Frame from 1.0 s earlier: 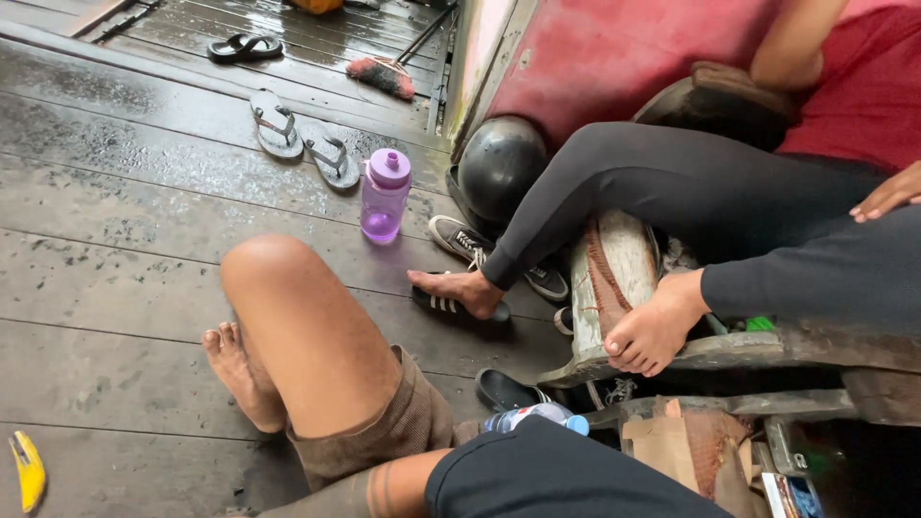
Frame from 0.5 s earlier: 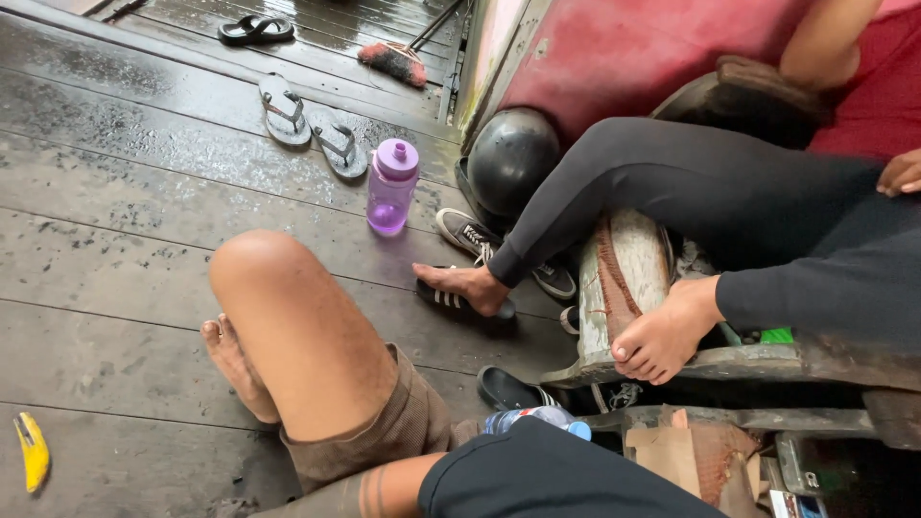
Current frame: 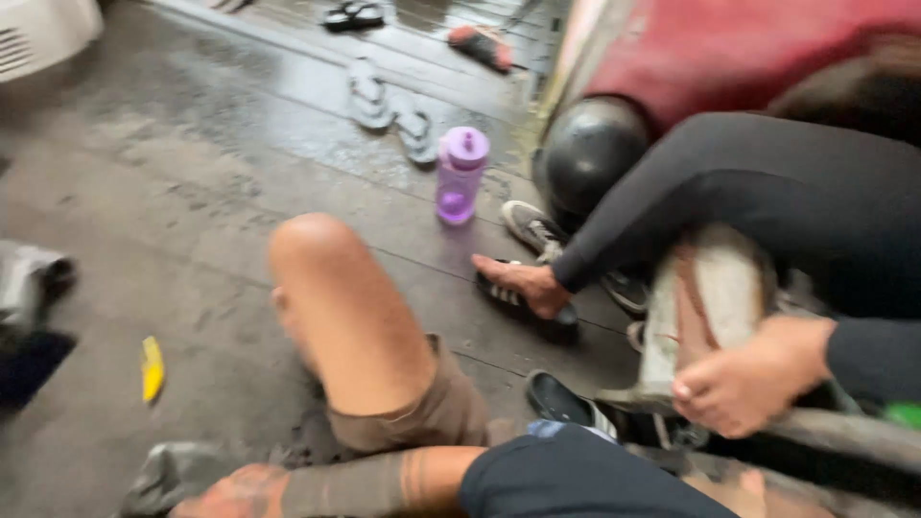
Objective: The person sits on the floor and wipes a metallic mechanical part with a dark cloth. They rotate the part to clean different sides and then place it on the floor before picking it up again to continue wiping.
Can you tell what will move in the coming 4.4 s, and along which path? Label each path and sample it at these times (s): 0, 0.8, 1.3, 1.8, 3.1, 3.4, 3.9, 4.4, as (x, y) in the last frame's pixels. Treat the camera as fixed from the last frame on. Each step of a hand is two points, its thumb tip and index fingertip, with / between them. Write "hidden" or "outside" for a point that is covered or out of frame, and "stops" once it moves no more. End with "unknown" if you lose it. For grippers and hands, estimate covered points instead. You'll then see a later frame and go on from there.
dark cloth rag: hidden (210, 466) (254, 493) outside outside outside outside outside
left hand: (186, 451)/(158, 473) outside outside outside outside outside outside outside

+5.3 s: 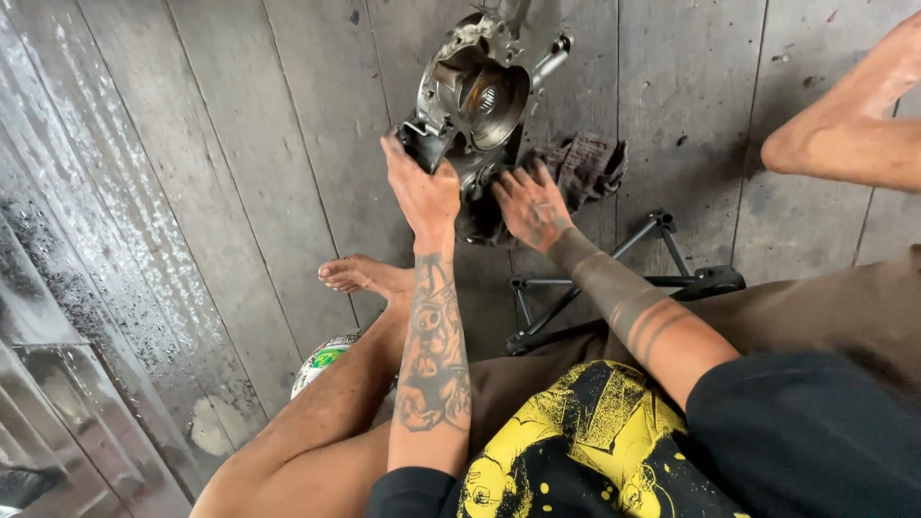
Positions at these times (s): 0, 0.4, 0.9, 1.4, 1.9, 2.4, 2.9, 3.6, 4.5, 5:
metal engine casing: (479, 104) (484, 100) (484, 109) (476, 107) (473, 101) (504, 85) (573, 135) (571, 141) (495, 83) (507, 81)
dark cloth rag: (573, 173) (566, 177) (563, 182) (559, 183) (557, 178) (569, 174) (591, 194) (580, 212) (690, 133) (643, 154)
left hand: (424, 170)/(402, 129) (435, 165)/(398, 134) (439, 176)/(404, 141) (445, 172)/(420, 151) (404, 154)/(376, 154) (467, 149)/(415, 138) (572, 181)/(515, 132) (582, 219)/(550, 158) (514, 179)/(520, 128) (538, 171)/(541, 133)
right hand: (503, 196)/(509, 189) (496, 238)/(498, 206) (464, 239)/(461, 226) (461, 247)/(482, 214) (464, 181)/(466, 161) (478, 180)/(481, 156) (542, 169)/(534, 156) (567, 188)/(563, 174) (775, 119)/(781, 79) (689, 89)/(703, 69)

